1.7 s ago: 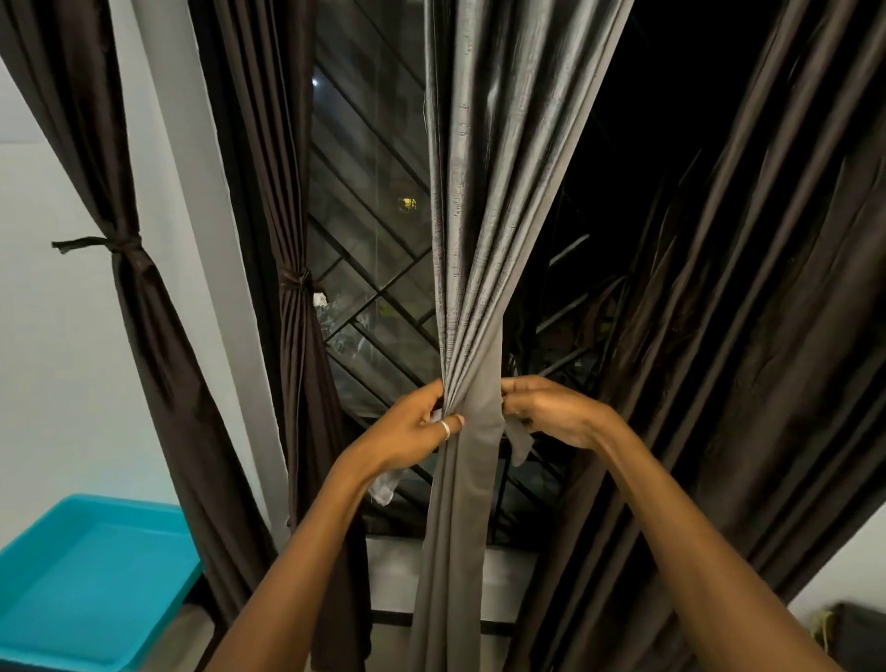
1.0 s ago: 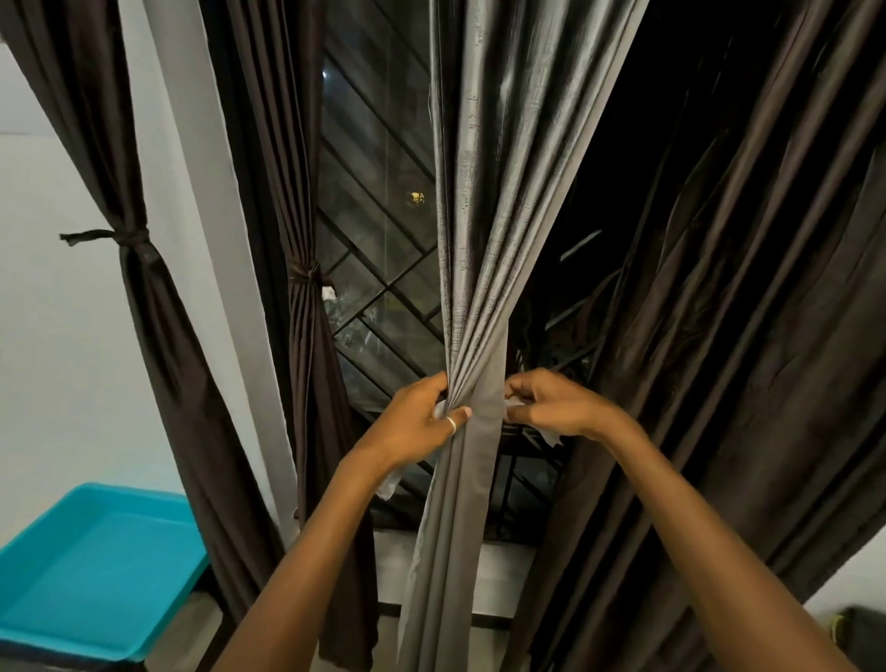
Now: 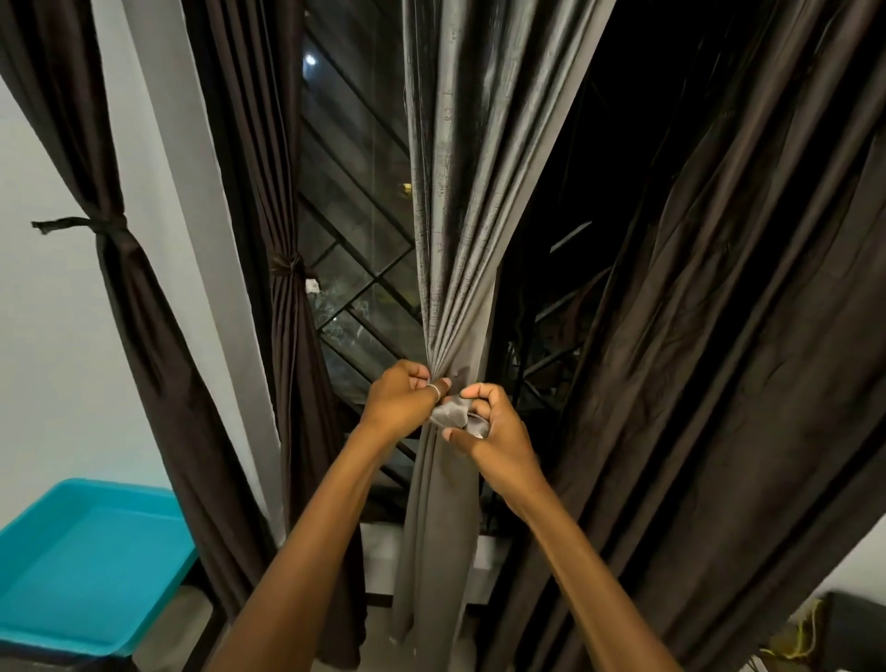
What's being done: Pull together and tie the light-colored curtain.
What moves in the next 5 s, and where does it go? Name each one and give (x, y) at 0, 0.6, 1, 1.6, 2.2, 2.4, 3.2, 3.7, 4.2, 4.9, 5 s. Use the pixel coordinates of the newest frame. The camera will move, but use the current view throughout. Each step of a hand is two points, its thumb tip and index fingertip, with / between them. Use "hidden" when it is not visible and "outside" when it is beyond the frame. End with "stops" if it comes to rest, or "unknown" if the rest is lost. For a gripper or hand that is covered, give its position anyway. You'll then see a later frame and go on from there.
light gray curtain: (458, 326) (456, 326) (460, 326) (460, 332) (436, 321) (436, 319) (462, 323) (465, 324) (466, 337) (461, 348) (462, 350)
gray fabric curtain tie: (458, 416) (445, 428) (457, 423) (465, 417) (435, 397) (440, 401) (449, 413) (454, 404) (458, 407) stops
left hand: (445, 378)/(430, 376) (450, 414)/(443, 411) (443, 413)/(448, 430) (441, 422)/(459, 420) (424, 404)/(429, 390) (438, 396)/(433, 388) (438, 402)/(441, 402) (436, 396)/(443, 386) (437, 400)/(421, 393) (422, 406)/(409, 398) (423, 407)/(407, 397)
right hand: (445, 433)/(460, 394) (450, 440)/(447, 401) (467, 434)/(471, 404) (467, 424)/(461, 415) (448, 405)/(434, 378) (435, 419)/(431, 387) (433, 418)/(434, 403) (466, 423)/(461, 405) (471, 413)/(467, 407) (502, 416)/(502, 408) (502, 417)/(503, 409)

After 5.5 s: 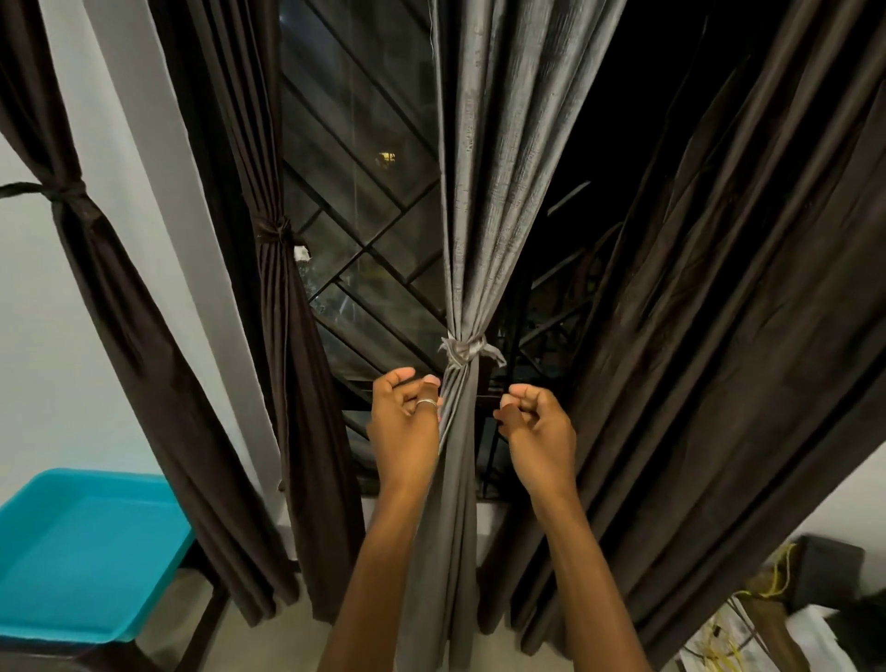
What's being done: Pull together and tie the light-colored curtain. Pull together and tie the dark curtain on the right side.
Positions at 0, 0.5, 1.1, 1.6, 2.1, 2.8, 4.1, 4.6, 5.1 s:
dark brown curtain: (658, 305) (658, 305) (658, 305) (837, 300) (827, 285) (881, 245) (874, 246) outside outside
left hand: (427, 380)/(413, 368) (494, 405)/(493, 394) (592, 385)/(596, 378) (646, 358)/(629, 353) (638, 317)/(633, 351) (607, 305)/(606, 341) (664, 314)/(643, 347) (649, 316)/(650, 349) (611, 302)/(613, 337)
right hand: (508, 401)/(511, 386) (549, 440)/(545, 428) (646, 383)/(647, 377) (633, 359)/(623, 363) (604, 392)/(600, 378) (731, 306)/(740, 317) (638, 361)/(636, 369) (708, 334)/(711, 319) (780, 321)/(788, 335)

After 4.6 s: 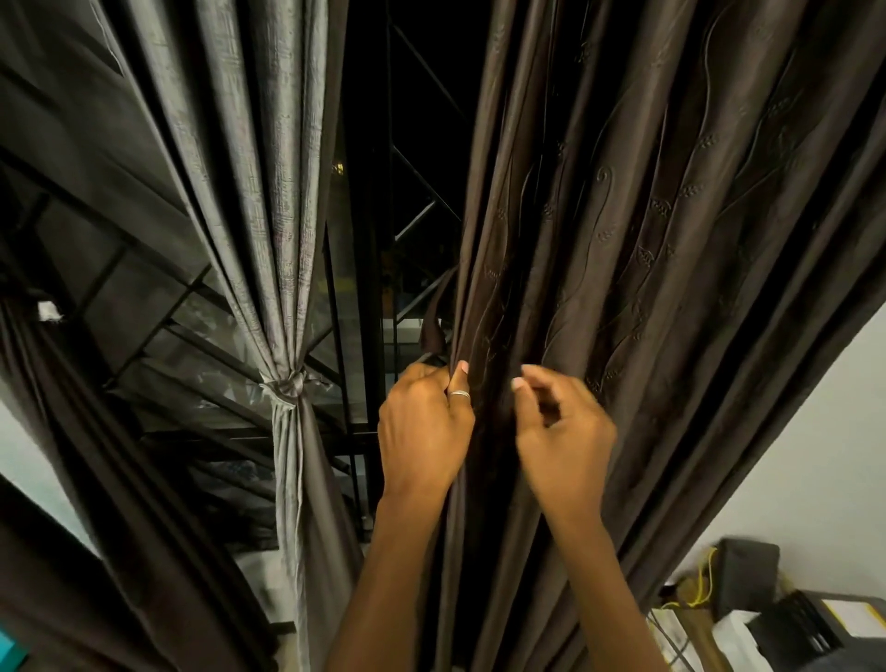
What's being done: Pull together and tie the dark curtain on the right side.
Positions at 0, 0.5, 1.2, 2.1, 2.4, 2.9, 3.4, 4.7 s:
dark brown curtain: (526, 333) (531, 337) (512, 324) (537, 319) (551, 320) (560, 322) (525, 326) (532, 310)
left hand: (459, 366)/(456, 407) (422, 350)/(412, 397) (478, 352)/(473, 395) (477, 325)/(462, 370) (463, 326)/(447, 374) (442, 328)/(424, 372) (453, 359)/(446, 366) (476, 366)/(482, 346)
right hand: (524, 383)/(528, 365) (611, 359)/(619, 375) (494, 372)/(490, 381) (490, 380)/(488, 365) (635, 347)/(706, 332) (685, 341)/(703, 344) (566, 373)/(582, 375) (533, 396)/(499, 346)

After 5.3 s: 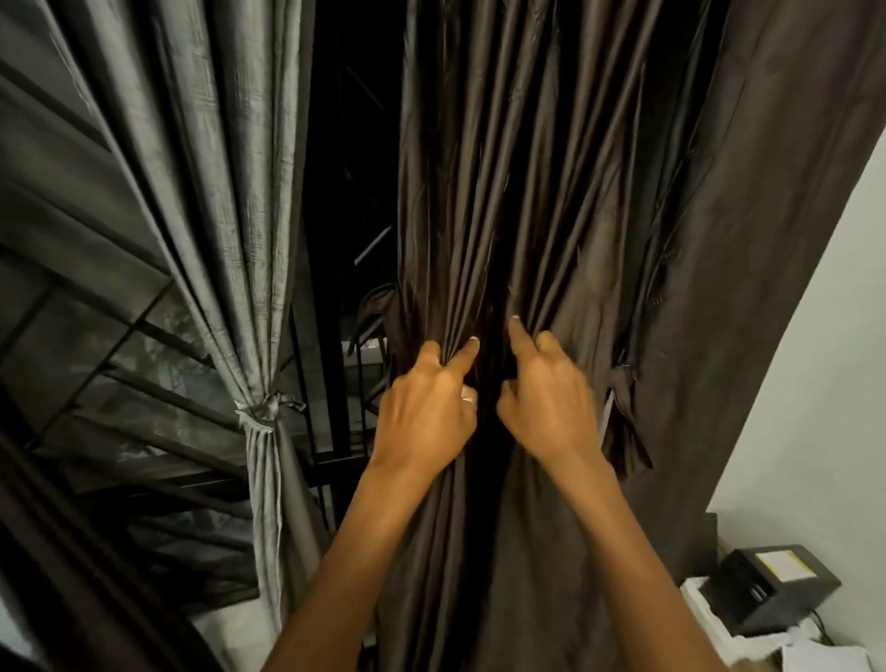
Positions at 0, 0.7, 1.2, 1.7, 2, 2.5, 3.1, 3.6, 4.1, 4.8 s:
dark brown curtain: (498, 319) (477, 327) (487, 317) (498, 311) (491, 307) (494, 300) (478, 300) (486, 296) (497, 294) (502, 297)
left hand: (462, 385)/(472, 331) (468, 382)/(474, 353) (463, 373)/(467, 361) (514, 357)/(490, 366) (479, 331)/(470, 335) (478, 336)/(487, 324) (456, 334)/(469, 328) (464, 337)/(489, 316) (458, 328)/(477, 317) (461, 332)/(466, 330)
right hand: (510, 378)/(515, 309) (475, 399)/(472, 395) (489, 410)/(491, 359) (460, 409)/(470, 382) (491, 384)/(493, 345) (499, 318)/(471, 312) (499, 295)/(454, 306) (492, 312)/(463, 309) (498, 331)/(475, 317) (499, 334)/(480, 307)

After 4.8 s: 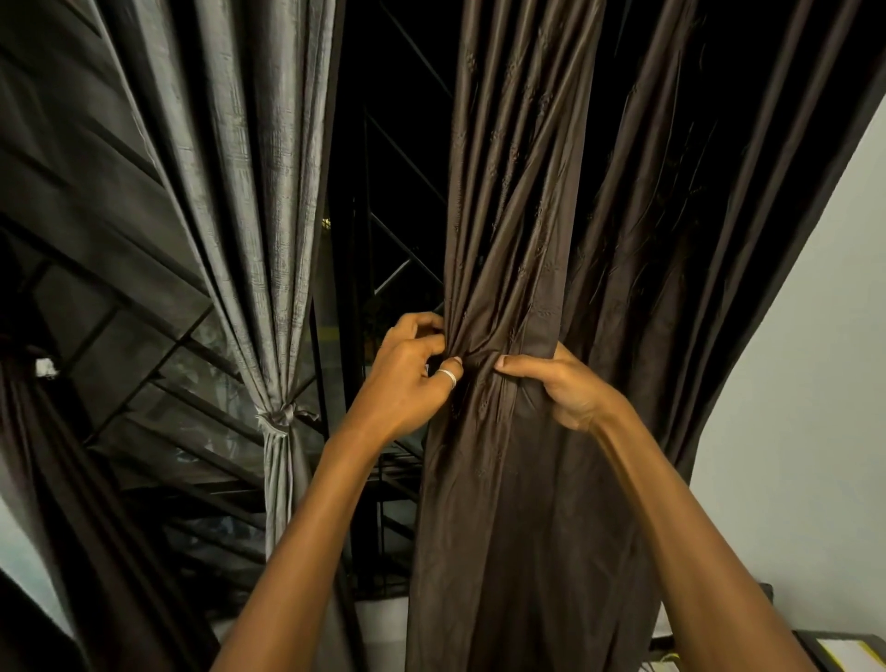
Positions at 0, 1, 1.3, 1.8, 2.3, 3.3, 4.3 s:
dark brown curtain: (498, 328) (495, 326) (487, 325) (482, 320) (496, 315) (490, 308) (479, 313)
left hand: (456, 360)/(463, 359) (459, 364)/(477, 350) (452, 360)/(451, 366) (455, 347)/(440, 341) (471, 362)/(479, 342) (490, 369)/(489, 351) (465, 335)/(461, 360)
right hand: (493, 364)/(479, 337) (489, 354)/(481, 327) (491, 342)/(491, 323) (496, 338)/(525, 346) (497, 334)/(520, 341) (489, 332)/(496, 330) (471, 380)/(468, 366)

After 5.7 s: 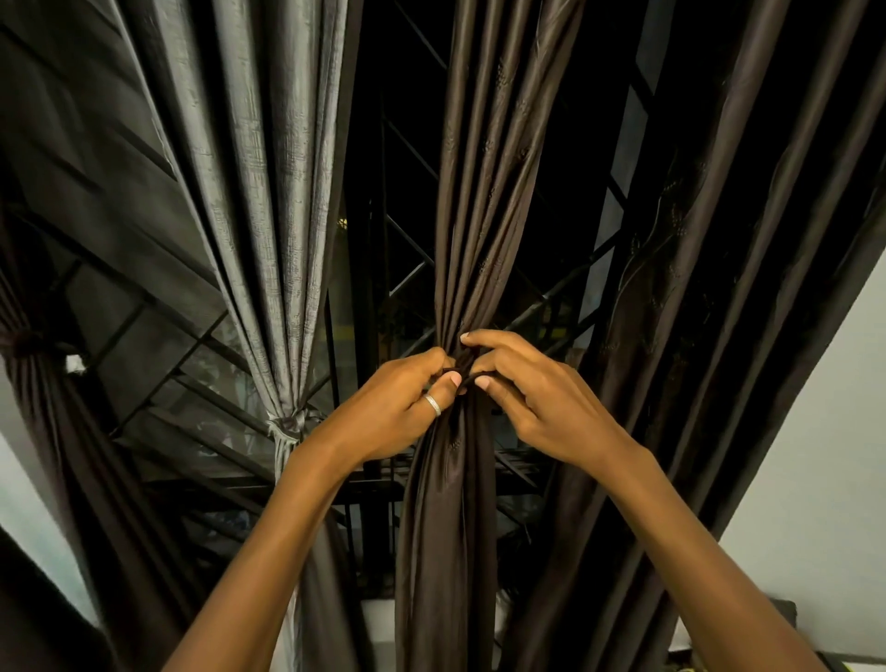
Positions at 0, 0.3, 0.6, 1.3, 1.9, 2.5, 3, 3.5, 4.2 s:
dark brown curtain: (464, 319) (466, 319) (470, 311) (472, 303) (471, 303) (470, 308) (472, 300) (482, 309) (484, 311)
brown fabric curtain tie: (465, 371) (464, 371) (459, 366) (462, 358) (462, 352) (469, 354) (483, 356) (491, 375) (480, 366)
left hand: (458, 377)/(455, 392) (452, 383)/(463, 391) (448, 377)/(449, 390) (461, 375)/(448, 373) (466, 370)/(451, 347) (446, 357)/(450, 359) (476, 368)/(466, 363) (471, 355)/(462, 384) (466, 347)/(481, 332)
right hand: (481, 379)/(470, 373) (480, 366)/(474, 366) (475, 351)/(477, 357) (468, 344)/(466, 343) (469, 336)/(464, 336) (471, 332)/(482, 329) (483, 322)/(483, 327) (467, 393)/(478, 361) (500, 379)/(496, 363)

